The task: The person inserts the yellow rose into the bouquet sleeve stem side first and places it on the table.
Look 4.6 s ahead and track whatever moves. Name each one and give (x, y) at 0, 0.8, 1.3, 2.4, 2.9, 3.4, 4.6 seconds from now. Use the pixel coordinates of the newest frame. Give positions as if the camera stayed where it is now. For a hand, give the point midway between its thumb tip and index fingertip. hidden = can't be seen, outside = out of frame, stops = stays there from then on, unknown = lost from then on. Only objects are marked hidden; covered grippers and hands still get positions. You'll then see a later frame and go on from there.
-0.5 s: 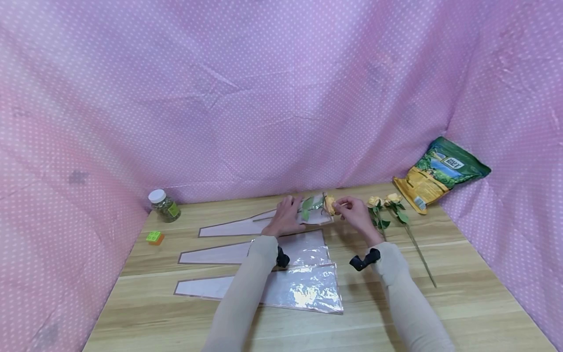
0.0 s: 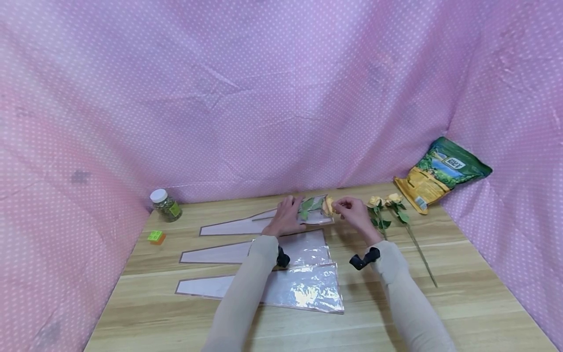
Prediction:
yellow rose: (304, 209) (299, 209) (298, 208) (284, 207) stops
clear bouquet sleeve: (263, 222) (262, 221) (263, 221) (258, 217) (257, 218) (258, 214) (255, 212)
left hand: (304, 212) (302, 211) (303, 211) (294, 206) (291, 208) (291, 210) (279, 209)
right hand: (334, 207) (328, 205) (327, 203) (319, 211) (318, 210) (320, 211) (332, 207)

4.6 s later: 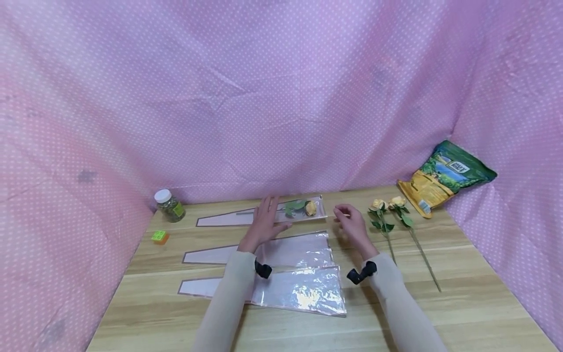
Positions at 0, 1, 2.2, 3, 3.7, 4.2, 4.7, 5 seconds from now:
clear bouquet sleeve: (267, 251) (267, 251) (255, 253) stops
left hand: (283, 210) (288, 259) (298, 269) stops
right hand: (335, 209) (333, 252) (318, 260) (310, 243) (308, 231) (314, 224) (321, 224) (327, 236)

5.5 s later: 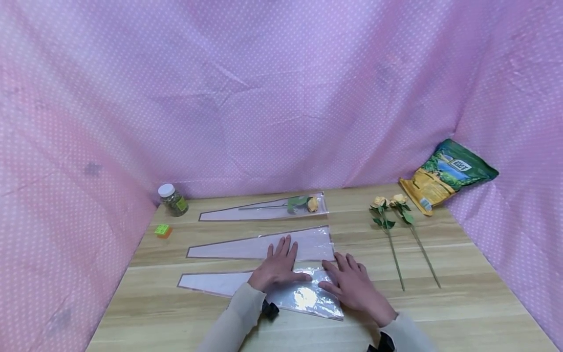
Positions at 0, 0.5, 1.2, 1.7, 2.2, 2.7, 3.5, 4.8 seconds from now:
right hand: (320, 275) (317, 270) (325, 233) (311, 232) (318, 224) (323, 221) (322, 222) (317, 233)

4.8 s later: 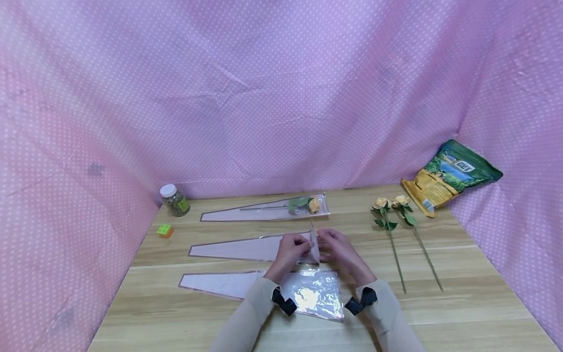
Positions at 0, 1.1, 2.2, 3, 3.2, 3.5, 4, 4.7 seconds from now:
right hand: (318, 234) (320, 238) (327, 241) (331, 242) (333, 243) (332, 241) (347, 232) (396, 234)

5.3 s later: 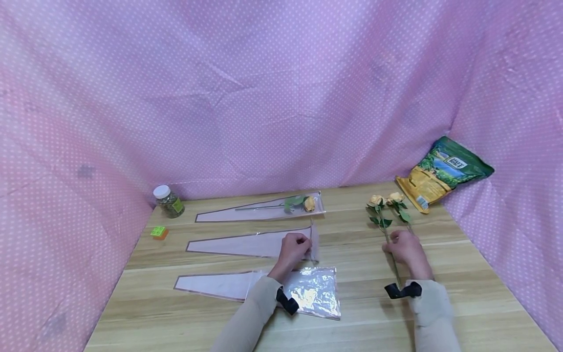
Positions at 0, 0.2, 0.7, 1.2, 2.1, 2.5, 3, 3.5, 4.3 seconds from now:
yellow rose: (386, 233) (386, 233) (387, 233) (388, 230) (389, 223) (395, 220) (399, 216) (403, 215) (406, 215)
right hand: (389, 244) (389, 244) (391, 244) (393, 241) (387, 230) (392, 224) (393, 222) (396, 220) (394, 217)

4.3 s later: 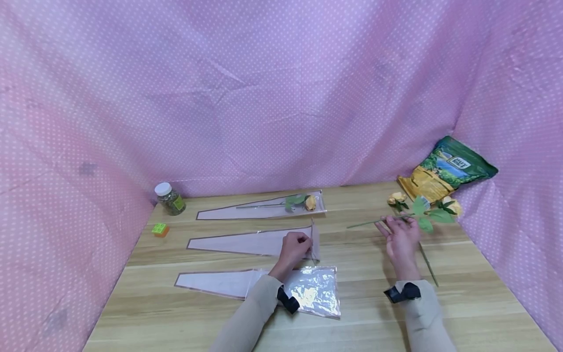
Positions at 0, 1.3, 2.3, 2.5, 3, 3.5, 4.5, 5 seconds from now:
yellow rose: (408, 215) (376, 214) (370, 221) (367, 224) (363, 226) (359, 227) (359, 224) (354, 224)
left hand: (311, 245) (314, 244) (319, 243) (320, 243) (323, 242) (327, 240) stops
right hand: (396, 217) (359, 217) (355, 224) (353, 226) (349, 228) (346, 229) (352, 224) (346, 225)

